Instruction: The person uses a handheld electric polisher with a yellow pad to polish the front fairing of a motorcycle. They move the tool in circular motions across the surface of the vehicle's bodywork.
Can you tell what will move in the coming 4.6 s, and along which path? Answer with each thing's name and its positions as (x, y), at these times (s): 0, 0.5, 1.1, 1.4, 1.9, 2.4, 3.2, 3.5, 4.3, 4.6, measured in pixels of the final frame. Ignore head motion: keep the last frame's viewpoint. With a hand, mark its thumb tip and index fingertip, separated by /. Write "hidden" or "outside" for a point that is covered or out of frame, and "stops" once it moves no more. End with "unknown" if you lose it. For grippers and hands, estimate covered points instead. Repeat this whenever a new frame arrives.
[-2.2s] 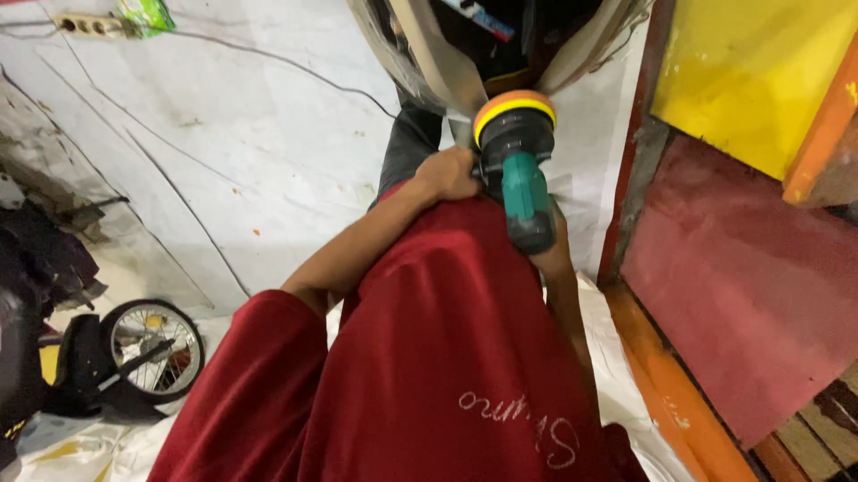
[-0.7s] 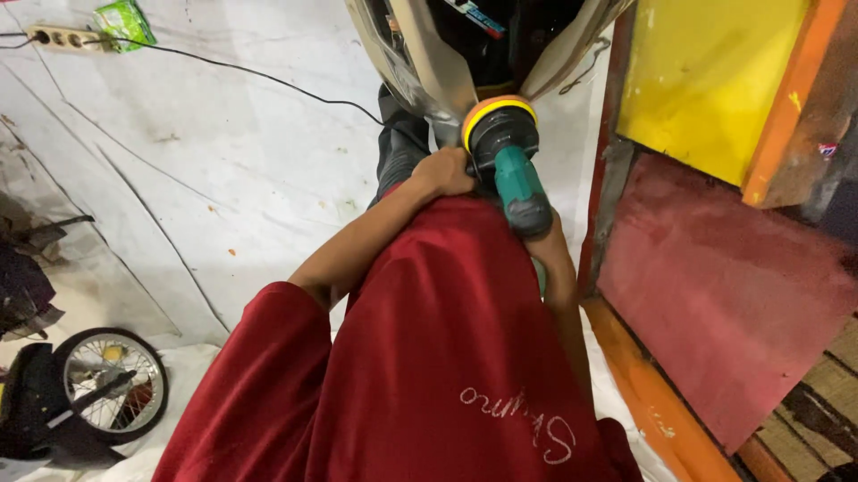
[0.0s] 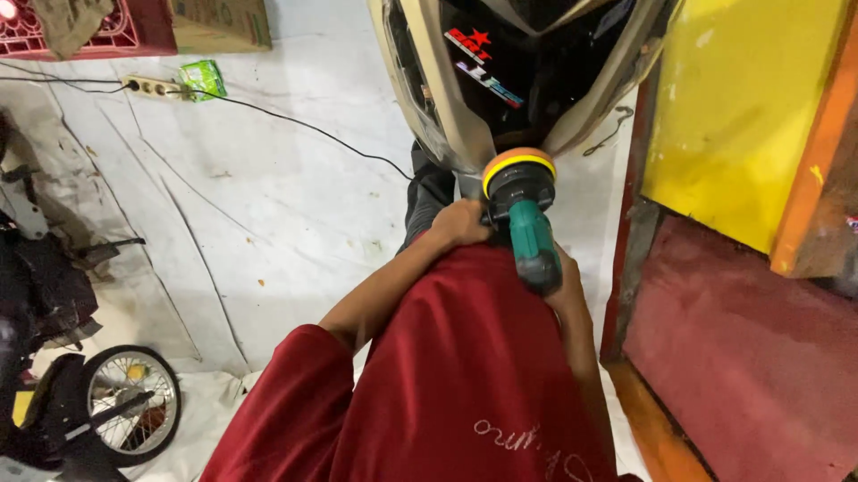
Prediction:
teal electric polisher with yellow pad: (526, 216) (523, 214) (522, 209) (520, 208) (519, 207) (507, 204) (474, 206) (468, 205) (471, 213) (462, 211)
left hand: (491, 230)/(484, 218) (481, 228)/(472, 216) (491, 223)/(480, 211) (486, 226)/(475, 214) (480, 223)/(474, 211) (475, 222)/(474, 208) (462, 223)/(461, 220) (457, 225)/(451, 222) (448, 233)/(440, 223) (442, 231)/(434, 224)
right hand: (527, 264)/(535, 234) (524, 261)/(536, 228) (525, 257)/(537, 223) (521, 259)/(529, 227) (521, 262)/(531, 231) (525, 254)/(533, 224) (512, 251)/(513, 221) (508, 242)/(504, 224) (520, 257)/(517, 226) (511, 249)/(506, 229)

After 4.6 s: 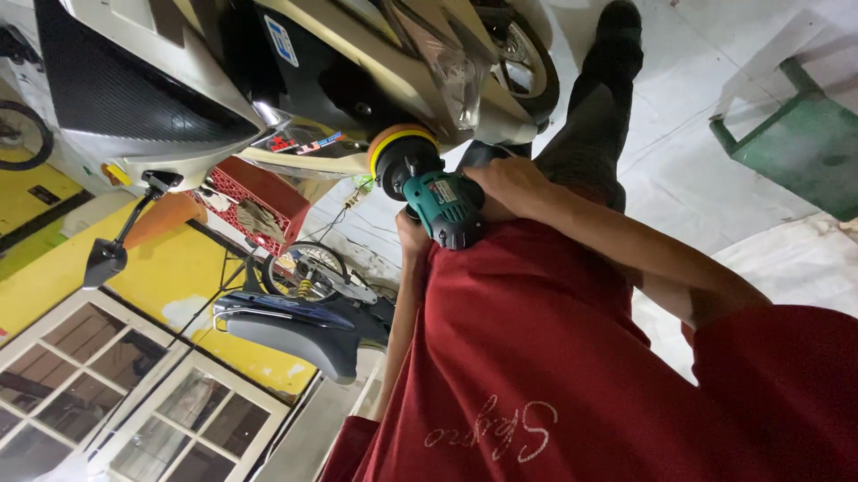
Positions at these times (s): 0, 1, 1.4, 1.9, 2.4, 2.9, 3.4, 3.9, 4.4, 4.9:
teal electric polisher with yellow pad: (424, 186) (411, 176) (410, 177) (406, 174) (404, 173) (426, 165) (447, 143) (444, 118) (441, 117) (405, 130)
left hand: (437, 206)/(433, 203) (423, 196)/(418, 180) (423, 200)/(420, 191) (419, 195)/(418, 188) (420, 195)/(418, 191) (435, 189)/(430, 175) (448, 177)/(446, 164) (456, 154)/(454, 142) (455, 148)/(452, 138) (443, 155)/(441, 138)
right hand: (482, 187)/(466, 171) (470, 192)/(456, 160) (466, 177)/(454, 163) (453, 202)/(452, 170) (463, 215)/(445, 160) (477, 214)/(463, 171) (477, 203)/(474, 172) (480, 184)/(482, 159) (496, 147)/(466, 131) (435, 193)/(417, 154)

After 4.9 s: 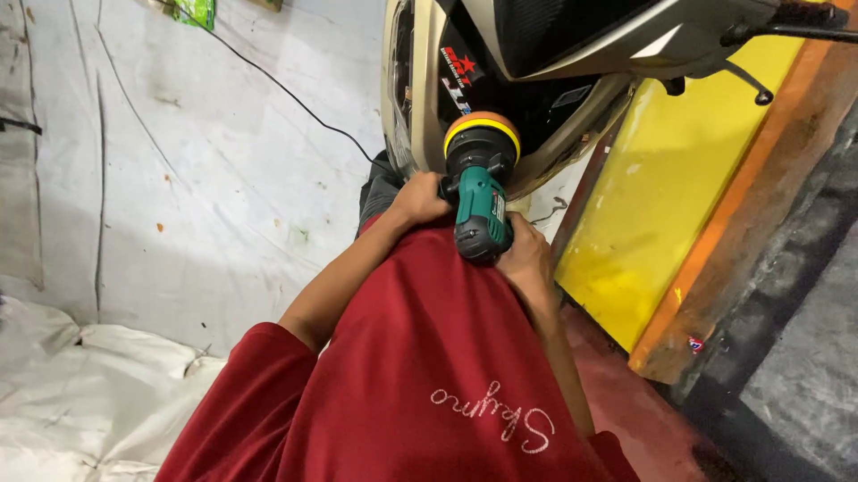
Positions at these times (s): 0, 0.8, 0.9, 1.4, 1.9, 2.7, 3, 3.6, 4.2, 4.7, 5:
right hand: (486, 241)/(502, 216) (496, 238)/(506, 212) (495, 238)/(506, 214) (497, 236)/(507, 214) (500, 234)/(508, 212) (497, 234)/(506, 213) (497, 234)/(506, 213) (496, 233)/(505, 212) (501, 236)/(507, 214) (516, 237)/(512, 212) (520, 239)/(517, 210)

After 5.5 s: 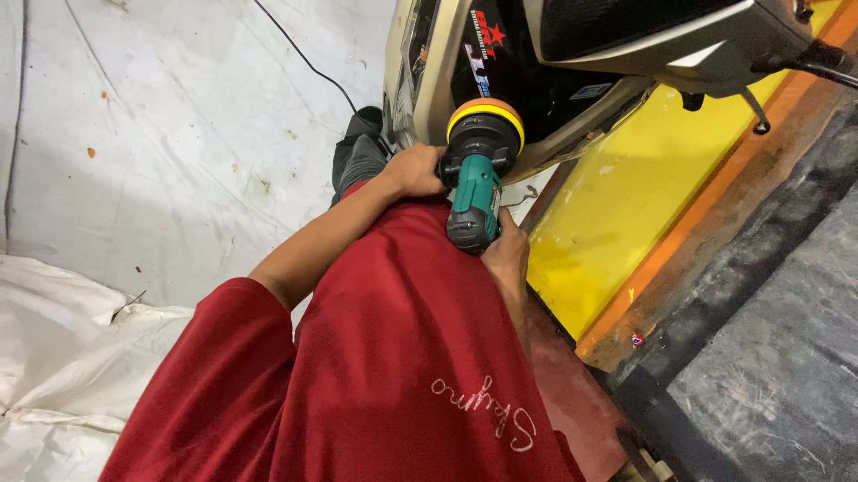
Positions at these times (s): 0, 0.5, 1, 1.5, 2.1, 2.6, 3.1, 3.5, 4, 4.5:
teal electric polisher with yellow pad: (479, 171) (481, 172) (483, 174) (486, 174) (493, 169) (499, 172) (495, 175) (487, 175) (477, 174) (458, 174)
left hand: (440, 184)/(445, 160) (442, 185)/(436, 169) (439, 186)/(437, 169) (445, 183)/(439, 170) (453, 179)/(445, 158) (439, 174)/(445, 147) (434, 164)/(444, 136) (446, 168)/(457, 136) (444, 152)/(448, 136) (416, 165)/(424, 145)
right hand: (496, 236)/(496, 207) (486, 233)/(497, 207) (475, 232)/(490, 210) (472, 237)/(492, 208) (469, 239)/(494, 212) (490, 226)/(489, 218) (449, 226)/(468, 220) (440, 224)/(457, 219) (428, 220)/(439, 221) (419, 222)/(443, 210)

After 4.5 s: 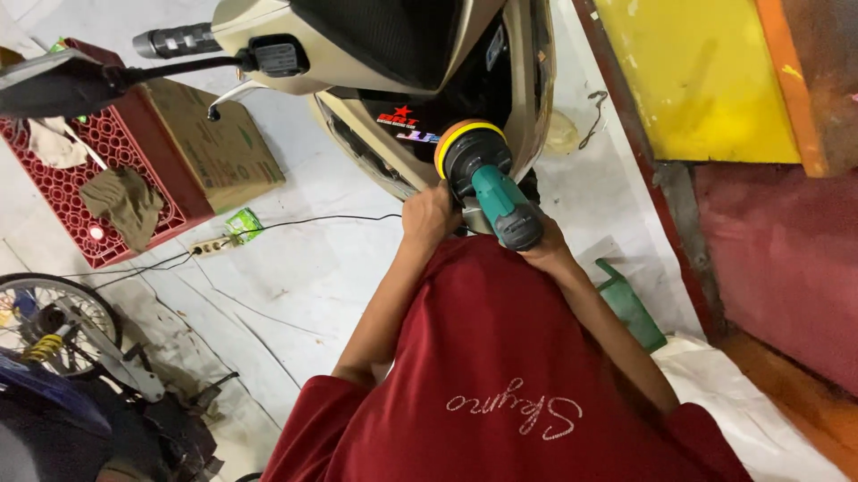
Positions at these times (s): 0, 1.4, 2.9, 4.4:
left hand: (455, 210)/(445, 194) (471, 214)/(465, 202) (483, 209)/(472, 218) (481, 205)/(467, 207)
right hand: (500, 239)/(510, 212) (521, 224)/(521, 204) (534, 202)/(521, 183) (536, 198)/(526, 180)

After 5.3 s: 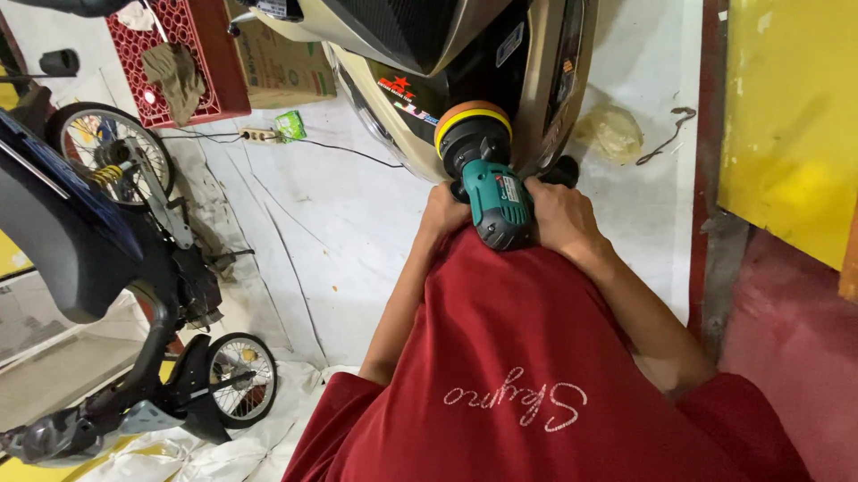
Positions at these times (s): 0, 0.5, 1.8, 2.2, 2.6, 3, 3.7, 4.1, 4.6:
left hand: (481, 199)/(472, 191) (480, 200)/(472, 192) (472, 213)/(472, 190) (470, 219)/(472, 193) (470, 219)/(473, 196) (471, 220)/(470, 189) (468, 221)/(462, 167) stops
right hand: (531, 214)/(530, 195) (530, 214)/(527, 195) (539, 229)/(529, 197) stops

